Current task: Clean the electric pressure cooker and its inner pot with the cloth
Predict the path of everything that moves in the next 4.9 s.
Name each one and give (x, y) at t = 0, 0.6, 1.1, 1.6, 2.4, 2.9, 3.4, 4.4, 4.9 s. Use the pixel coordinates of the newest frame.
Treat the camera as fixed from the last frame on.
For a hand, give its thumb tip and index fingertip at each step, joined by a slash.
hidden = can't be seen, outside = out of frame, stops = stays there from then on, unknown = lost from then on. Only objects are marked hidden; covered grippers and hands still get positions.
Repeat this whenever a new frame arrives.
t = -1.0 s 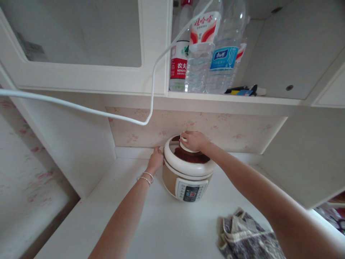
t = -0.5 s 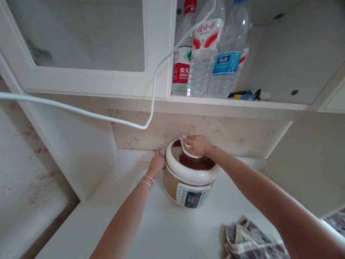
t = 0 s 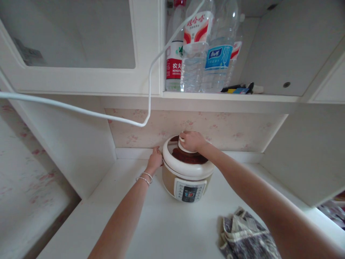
cream and gold electric pressure cooker: (185, 177) (187, 179) (183, 184) stops
brown and cream cooker lid: (188, 154) (189, 156) (201, 158) stops
grey-brown patterned cloth: (247, 236) (247, 236) (255, 254) (245, 180) (189, 166) (160, 144) (154, 151) (203, 166) (221, 152)
left hand: (159, 150)/(159, 148) (159, 149)/(159, 147) (158, 150)/(159, 147) (158, 152)/(158, 149) (157, 153)/(159, 149) (160, 155)/(160, 153) (160, 154)/(154, 147) (212, 180)/(203, 154) (230, 161)/(227, 154)
right hand: (180, 139)/(181, 139) (193, 151)/(192, 142) outside/(247, 233) (249, 184)/(248, 172) (192, 186)/(180, 171) (166, 146)/(159, 142) (164, 148)/(159, 142) (236, 203)/(231, 199) (237, 222)/(229, 220)

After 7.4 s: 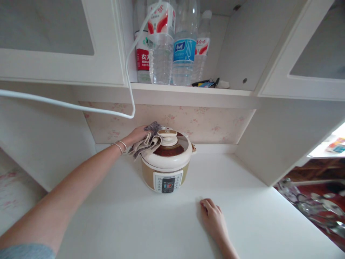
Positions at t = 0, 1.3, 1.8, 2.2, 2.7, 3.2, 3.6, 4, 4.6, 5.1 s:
grey-brown patterned cloth: (148, 140) (176, 127) (148, 139) (171, 150) (179, 140) (156, 146) (155, 134) (178, 130) (168, 144) (149, 138)
left hand: (155, 131)/(154, 130) (181, 126)/(182, 124) (152, 131)/(151, 125) (178, 156)/(183, 146) (198, 145)/(197, 139) (158, 145)/(158, 136) (160, 126)/(159, 122) (181, 128)/(180, 128) (173, 160)/(180, 151) (154, 129)/(153, 125)

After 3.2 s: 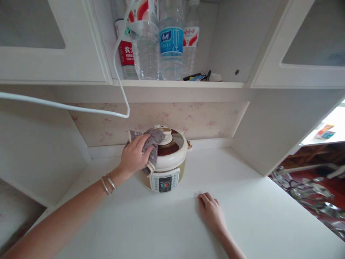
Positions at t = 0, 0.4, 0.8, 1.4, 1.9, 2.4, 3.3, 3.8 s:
grey-brown patterned cloth: (149, 146) (148, 134) (172, 127) (162, 143) (142, 137) (174, 127) (141, 136) hidden
left hand: (151, 145)/(151, 135) (153, 124)/(152, 121) (175, 126)/(174, 125) (167, 160)/(174, 149) (147, 128)/(146, 124) (175, 127)/(175, 128) (143, 135)/(142, 129) unknown

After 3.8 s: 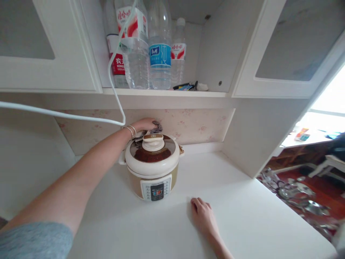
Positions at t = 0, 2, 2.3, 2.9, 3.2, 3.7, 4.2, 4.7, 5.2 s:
grey-brown patterned cloth: hidden (137, 242) (176, 234) (230, 222) (228, 225) (217, 208) (217, 241) (214, 240) (218, 247)
right hand: (194, 203)/(191, 205) (151, 233)/(151, 207) (187, 212)/(182, 206) (236, 207)/(242, 202) (224, 206)/(230, 206) (226, 202)/(220, 200) (220, 208)/(220, 209) (199, 219)/(204, 204) (214, 237)/(204, 229)

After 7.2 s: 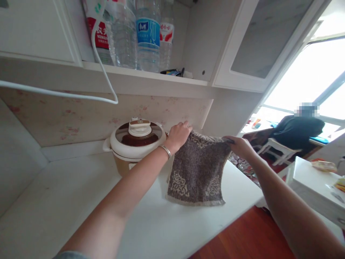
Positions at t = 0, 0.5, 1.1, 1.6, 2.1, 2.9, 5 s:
cream and gold electric pressure cooker: (137, 157) (137, 157) (137, 157) (137, 157) (137, 157) (137, 157) (160, 153)
grey-brown patterned cloth: (198, 169) (190, 178) (191, 184) (194, 200) (194, 204) (195, 189) (200, 190)
left hand: (187, 129)/(188, 132) (177, 191)/(178, 193) (187, 190)/(180, 186) (183, 190)/(180, 177) (180, 199)/(182, 184) (183, 179)/(177, 174) (138, 145)/(139, 141)
right hand: (228, 142)/(222, 139) (222, 189)/(212, 186) (213, 178)/(211, 179) (205, 193)/(203, 184) (207, 200)/(204, 184) (205, 183)/(205, 176) unknown

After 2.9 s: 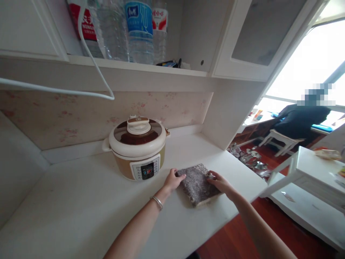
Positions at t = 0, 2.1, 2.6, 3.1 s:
cream and gold electric pressure cooker: (139, 157) (161, 150) (188, 144) (187, 145)
brown and cream cooker lid: (138, 134) (138, 134) (190, 126) (190, 126)
left hand: (186, 175)/(179, 170) (138, 143)/(139, 139) (170, 137)/(171, 136) (134, 187)/(137, 185)

